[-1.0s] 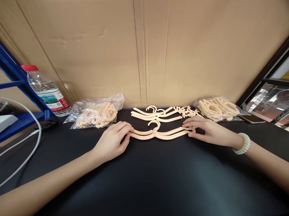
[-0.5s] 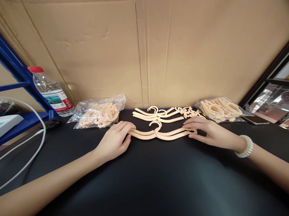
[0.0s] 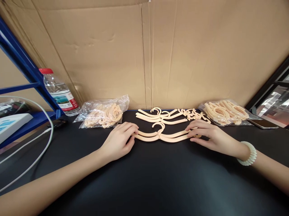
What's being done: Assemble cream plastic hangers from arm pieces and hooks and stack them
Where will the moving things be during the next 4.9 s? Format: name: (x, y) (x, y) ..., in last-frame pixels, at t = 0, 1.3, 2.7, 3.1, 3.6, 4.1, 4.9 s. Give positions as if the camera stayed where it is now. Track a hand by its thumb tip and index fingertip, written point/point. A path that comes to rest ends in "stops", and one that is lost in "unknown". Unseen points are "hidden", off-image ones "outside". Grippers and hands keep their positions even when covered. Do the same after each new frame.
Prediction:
cream plastic hanger body: (161, 121) (161, 121) (161, 121) (161, 121) (161, 120) (166, 115) (161, 117)
cream hanger arm extension: hidden hidden hidden (207, 118) (229, 102) (230, 104) (214, 99)
left hand: (132, 135)/(137, 137) (136, 138)/(144, 136) (138, 138)/(143, 135) (137, 130)/(139, 126) (146, 120)/(148, 118) (152, 116)/(149, 117) (146, 128)/(148, 126)
right hand: (192, 139)/(188, 140) (190, 137)/(183, 134) (211, 122)/(204, 124) (209, 119)/(204, 121) (236, 100)/(230, 99) (229, 102)/(226, 100) (212, 112)/(208, 114)

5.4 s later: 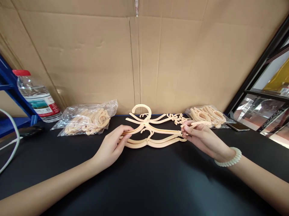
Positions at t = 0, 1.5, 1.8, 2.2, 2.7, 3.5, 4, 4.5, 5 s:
cream plastic hanger body: (147, 125) (148, 130) (148, 126) (145, 124) (148, 151) (147, 147) stops
cream hanger arm extension: (196, 124) (189, 127) (190, 127) (194, 123) (191, 132) (188, 139) (186, 140) (185, 145) (181, 145)
left hand: (130, 135)/(133, 132) (129, 136)/(133, 134) (130, 136)/(134, 134) (129, 136)/(129, 134) (127, 149)/(122, 154) (129, 147)/(127, 151) (137, 155)/(145, 147) (132, 150)/(142, 148) (140, 151)/(148, 141)
right hand: (185, 126)/(186, 128) (181, 137)/(184, 137) (180, 135)/(183, 136) (188, 122)/(185, 125) (188, 132)/(191, 133) (187, 139)/(188, 139) (177, 141)/(171, 136) (176, 146)/(174, 147) (174, 146)/(170, 148)

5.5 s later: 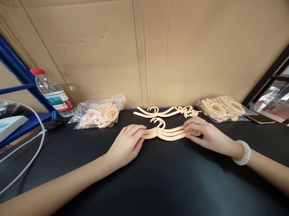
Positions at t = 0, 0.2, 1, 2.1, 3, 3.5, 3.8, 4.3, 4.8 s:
cream plastic hanger body: (156, 115) (156, 115) (156, 115) (156, 115) (156, 115) (156, 115) (155, 117) (157, 116) (151, 99)
cream hanger arm extension: (196, 133) (196, 131) (197, 125) stops
cream hanger arm extension: hidden hidden hidden hidden hidden hidden hidden (196, 108) (205, 104)
left hand: (142, 138)/(148, 135) (142, 137)/(148, 135) (151, 158)/(157, 157) (150, 157)/(155, 152) (144, 143)/(150, 145) (139, 122)/(142, 118) (145, 117)/(149, 114) (150, 117)/(149, 114) (141, 109)/(140, 109)
right hand: (188, 134)/(185, 135) (188, 133)/(182, 129) (185, 146)/(179, 150) (186, 141)/(180, 142) (192, 126)/(189, 129) (197, 115)/(190, 116) (196, 118)/(189, 118) (199, 110)/(194, 113) (210, 100)/(207, 103)

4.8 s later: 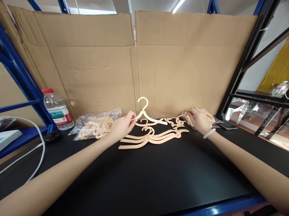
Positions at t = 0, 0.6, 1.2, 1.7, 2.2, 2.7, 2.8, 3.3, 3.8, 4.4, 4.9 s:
cream plastic hanger body: (143, 113) (145, 137) (142, 134) (143, 135) (145, 138) (143, 136) (143, 136) (140, 130) (148, 140) (150, 143) (150, 142)
cream hanger arm extension: (184, 115) (171, 116) (176, 122) (174, 127) (173, 129) (174, 127) (174, 127) (178, 124) (181, 132) (182, 134) (182, 136)
left hand: (136, 120)/(135, 120) (135, 145)/(137, 141) (135, 142)/(136, 139) (135, 143)/(135, 140) (135, 145)/(137, 141) (135, 145)/(138, 140) (135, 145)/(138, 140) (135, 142)/(136, 136) (135, 147)/(138, 147) (134, 148)/(139, 148) (134, 148)/(140, 148)
right hand: (187, 112)/(186, 115) (174, 125)/(175, 125) (170, 131)/(172, 132) (170, 135)/(173, 135) (170, 137)/(173, 137) (168, 136)/(173, 136) (168, 136)/(172, 137) (172, 129)/(173, 130) (182, 131)/(187, 134) (182, 134)/(186, 134) (182, 135)/(184, 134)

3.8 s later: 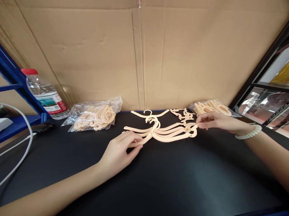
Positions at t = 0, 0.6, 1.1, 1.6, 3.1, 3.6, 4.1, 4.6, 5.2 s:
cream hanger arm extension: (196, 127) (194, 129) (194, 131) (200, 138) stops
left hand: (139, 144)/(142, 143) (137, 144)/(144, 143) (137, 144)/(144, 144) (137, 143)/(143, 140) (145, 167)/(140, 173) (145, 166)/(140, 172) (144, 159)/(139, 166) (139, 140)/(139, 143) (145, 119)/(145, 113)
right hand: (197, 126)/(201, 130) (194, 129)/(198, 129) (194, 130)/(197, 129) (192, 123)/(196, 127) (191, 124)/(196, 128) (191, 126)/(194, 129) (193, 120)/(195, 123) (192, 116)/(190, 116) (178, 114)/(179, 112)

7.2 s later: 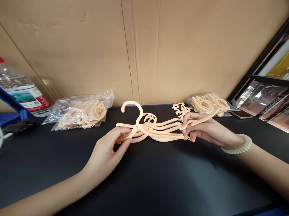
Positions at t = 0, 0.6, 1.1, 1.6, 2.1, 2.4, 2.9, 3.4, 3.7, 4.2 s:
cream plastic hanger body: (139, 127) (140, 129) (143, 133) (144, 134) (142, 131) (139, 126) (135, 123) (139, 127) (150, 140) (150, 140)
cream hanger arm extension: (200, 121) (192, 118) (187, 122) (185, 121) (188, 116) (192, 114) (203, 114) (196, 134) (201, 140) (195, 132)
left hand: (131, 139)/(132, 134) (131, 140)/(131, 136) (130, 141)/(131, 137) (131, 141)/(132, 138) (131, 140)/(131, 137) (131, 140)/(133, 136) (130, 137)/(131, 134) (130, 140)/(132, 137) (133, 148)/(136, 147) (130, 146)/(136, 148)
right hand: (184, 128)/(185, 126) (186, 130)/(187, 131) (184, 132)/(186, 135) (183, 131)/(185, 134) (182, 131)/(184, 131) (182, 130)/(185, 130) (189, 126)/(184, 123) (202, 136)/(200, 134) (205, 139)/(207, 140) (201, 132)/(205, 133)

